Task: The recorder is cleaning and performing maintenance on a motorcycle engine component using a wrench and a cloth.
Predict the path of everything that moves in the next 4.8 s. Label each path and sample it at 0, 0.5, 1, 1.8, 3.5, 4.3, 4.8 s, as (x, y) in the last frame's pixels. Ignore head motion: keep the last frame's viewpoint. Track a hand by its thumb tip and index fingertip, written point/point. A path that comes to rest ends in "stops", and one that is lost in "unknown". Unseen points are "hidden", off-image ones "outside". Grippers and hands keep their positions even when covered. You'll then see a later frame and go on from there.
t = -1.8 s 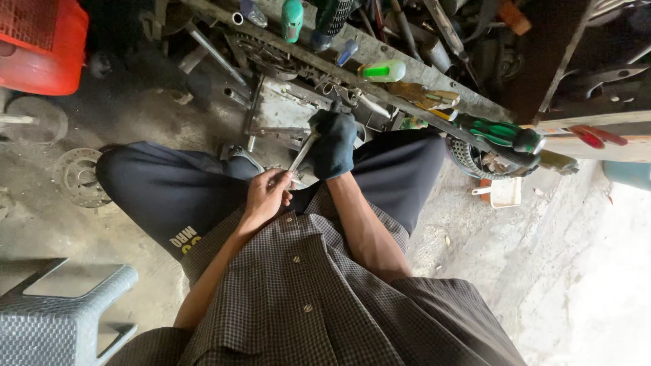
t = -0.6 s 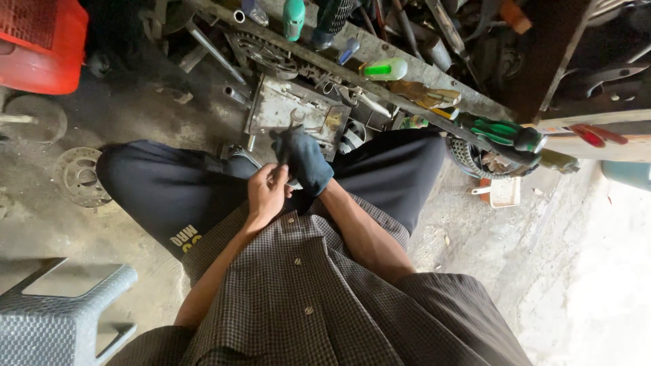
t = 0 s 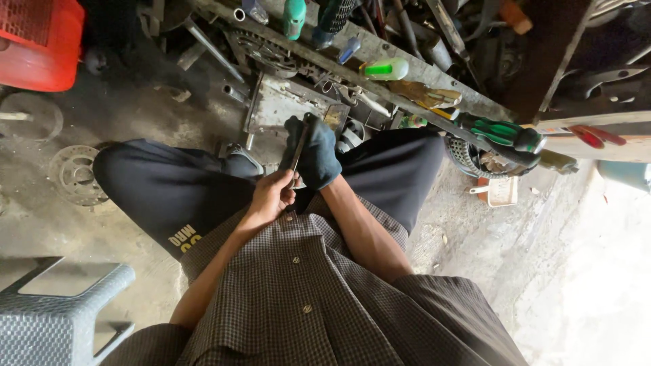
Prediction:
silver open-ended wrench: (299, 149) (307, 149) (287, 150) (264, 143) (253, 126) (257, 132) (269, 133)
dark blue cloth: (314, 150) (322, 151) (306, 155) (299, 163) stops
left hand: (288, 173)/(295, 179) (298, 183)/(295, 170) (279, 165)/(286, 163) (252, 132)/(255, 128) (255, 125)/(241, 112) (261, 130)/(248, 123) (269, 133)/(259, 125)
right hand: (308, 117)/(299, 128) (320, 115)/(303, 125) (282, 159)/(286, 159) (283, 156)/(281, 155) (287, 149)/(286, 134) (270, 146)/(276, 149) (280, 153)/(287, 138)

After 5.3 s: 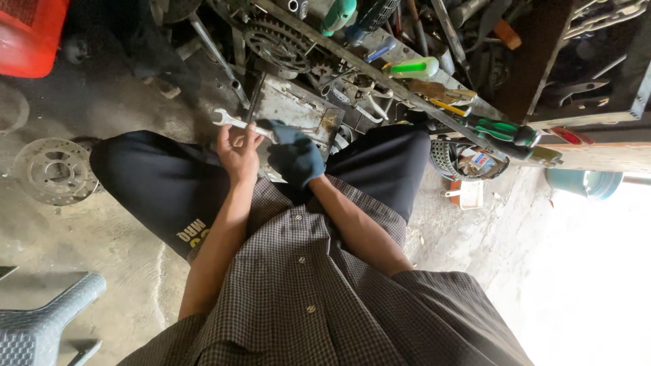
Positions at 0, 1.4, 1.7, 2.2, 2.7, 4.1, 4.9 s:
left hand: (253, 126)/(242, 122) (268, 133)/(260, 118) (268, 135)/(261, 111) (257, 130)/(256, 116) (254, 127)/(252, 116) (261, 130)/(259, 123) (259, 131)/(255, 125)
right hand: (275, 155)/(274, 146) (290, 142)/(280, 141) (282, 170)/(276, 148) (276, 161)/(280, 138) (278, 159)/(272, 147) (275, 159)/(274, 149) (279, 148)/(275, 148)

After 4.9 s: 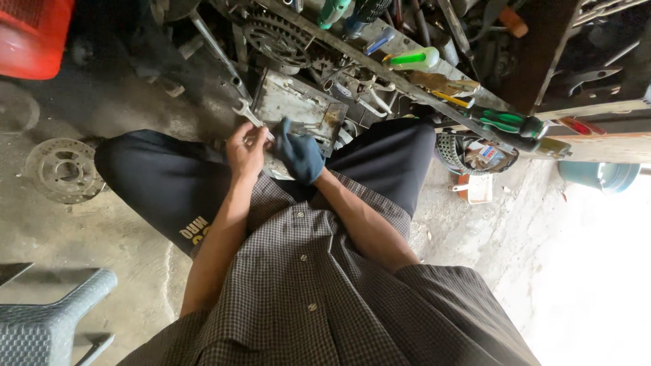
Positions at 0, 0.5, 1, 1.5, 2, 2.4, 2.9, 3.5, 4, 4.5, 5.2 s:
silver open-ended wrench: (263, 129) (264, 129) (265, 130) (262, 128) (265, 129) (248, 126) (255, 129) (261, 128) (250, 132) (264, 136) (277, 145)
dark blue cloth: (298, 154) (299, 157) (299, 150) (295, 155) (294, 155) (304, 147) (300, 160) (299, 160) (315, 150) (297, 157) (298, 159)
left hand: (264, 129)/(259, 123) (268, 130)/(266, 125) (266, 130)/(263, 122) (266, 131)/(265, 122) (268, 131)/(267, 123) (247, 125)/(246, 119) (256, 130)/(253, 122) (264, 133)/(260, 118) (255, 133)/(249, 130) (268, 137)/(262, 136) (278, 144)/(274, 142)
right hand: (283, 145)/(280, 145) (274, 154)/(283, 145) (286, 146)/(291, 135) (276, 158)/(282, 136) (278, 149)/(275, 143) (289, 154)/(281, 145) (283, 152)/(272, 145) (276, 161)/(279, 142) (289, 144)/(298, 136) (281, 160)/(281, 146) (283, 147)/(279, 142)

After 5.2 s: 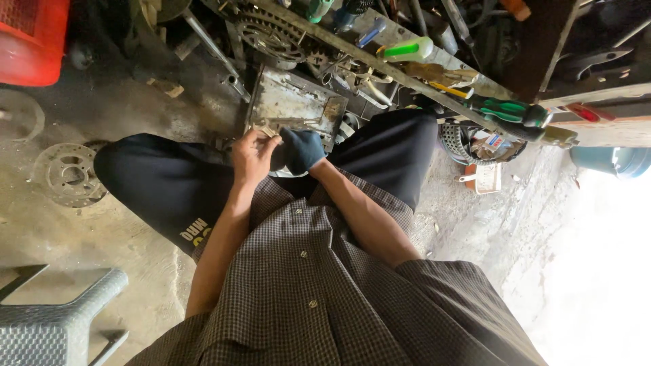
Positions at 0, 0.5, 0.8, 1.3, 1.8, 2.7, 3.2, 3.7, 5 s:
silver open-ended wrench: (277, 137) (256, 127) (244, 122) (255, 125) (260, 127) (252, 118) (263, 122) (254, 119) (240, 119)
dark blue cloth: (299, 150) (297, 153) (297, 150) (295, 146) (292, 147) (295, 150) (291, 149) (299, 135) (288, 144)
left hand: (277, 137)/(273, 135) (260, 128)/(253, 126) (252, 123)/(247, 124) (260, 124)/(253, 127) (266, 127)/(260, 120) (262, 124)/(262, 120) (266, 125)/(270, 114) (255, 122)/(258, 116) (254, 120)/(252, 123)
right hand: (283, 139)/(279, 133) (280, 161)/(271, 136) (290, 135)/(274, 133) (288, 138)/(280, 134) (276, 144)/(276, 127) (282, 151)/(274, 146) (276, 156)/(269, 141) (300, 122)/(292, 118) (279, 154)/(275, 131)

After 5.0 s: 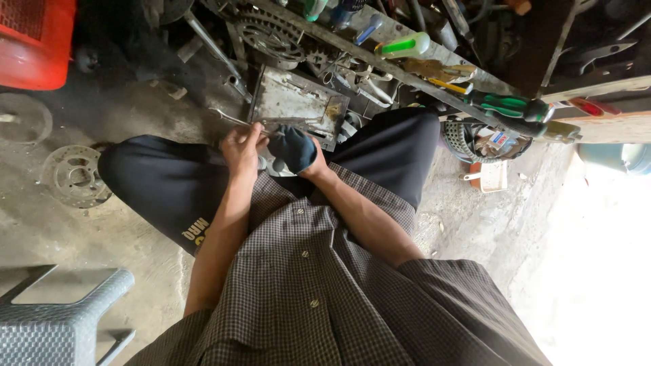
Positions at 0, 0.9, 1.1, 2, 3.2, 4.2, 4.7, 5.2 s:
silver open-ended wrench: (244, 124) (246, 123) (245, 125) (270, 113) (237, 97) (253, 149) (252, 157) (255, 165)
dark blue cloth: (292, 148) (295, 143) (292, 144) (285, 152) (249, 133) (266, 117) (272, 131) (295, 125)
left hand: (258, 125)/(256, 128) (259, 124)/(255, 126) (259, 126)/(255, 130) (258, 142)/(245, 134) (215, 148)/(226, 169) (230, 181)/(234, 205) (226, 194)/(228, 215) (225, 188)/(228, 202)
right hand: (283, 159)/(279, 136) (280, 157)/(278, 132) (287, 158)/(279, 136) (272, 157)/(266, 148) (243, 132)/(241, 135) (261, 80)/(242, 93) (274, 86)/(257, 112) (266, 128)/(272, 120)

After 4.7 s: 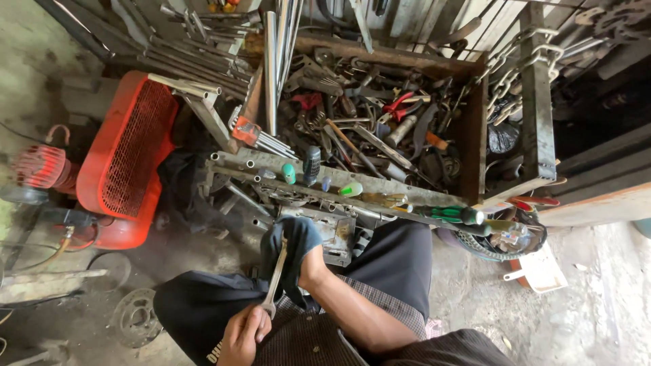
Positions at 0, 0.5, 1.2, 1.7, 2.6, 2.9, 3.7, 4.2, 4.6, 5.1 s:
silver open-ended wrench: (278, 272) (281, 279) (306, 262) (298, 263) (294, 253) (289, 255) (288, 262) stops
dark blue cloth: (291, 250) (308, 244) (322, 250) (323, 249) (316, 255) (315, 250) (318, 249) (323, 245) (328, 245) (311, 246)
left hand: (258, 307)/(259, 328) (257, 301)/(260, 315) (303, 269)/(301, 275) (294, 272)/(294, 278) (293, 259)/(291, 258) (291, 259)/(287, 257) (291, 262)/(286, 261) (291, 261)/(284, 259) (295, 261)/(287, 262) (292, 265)/(285, 267)
right hand: (292, 219)/(280, 237) (287, 249)/(292, 242) (328, 230)/(314, 229) (321, 236)/(310, 233) (312, 242)/(305, 246) (317, 235)/(304, 244) (318, 244)/(310, 248) (316, 251)/(325, 232) (325, 255)/(316, 241) (317, 268)/(309, 241)

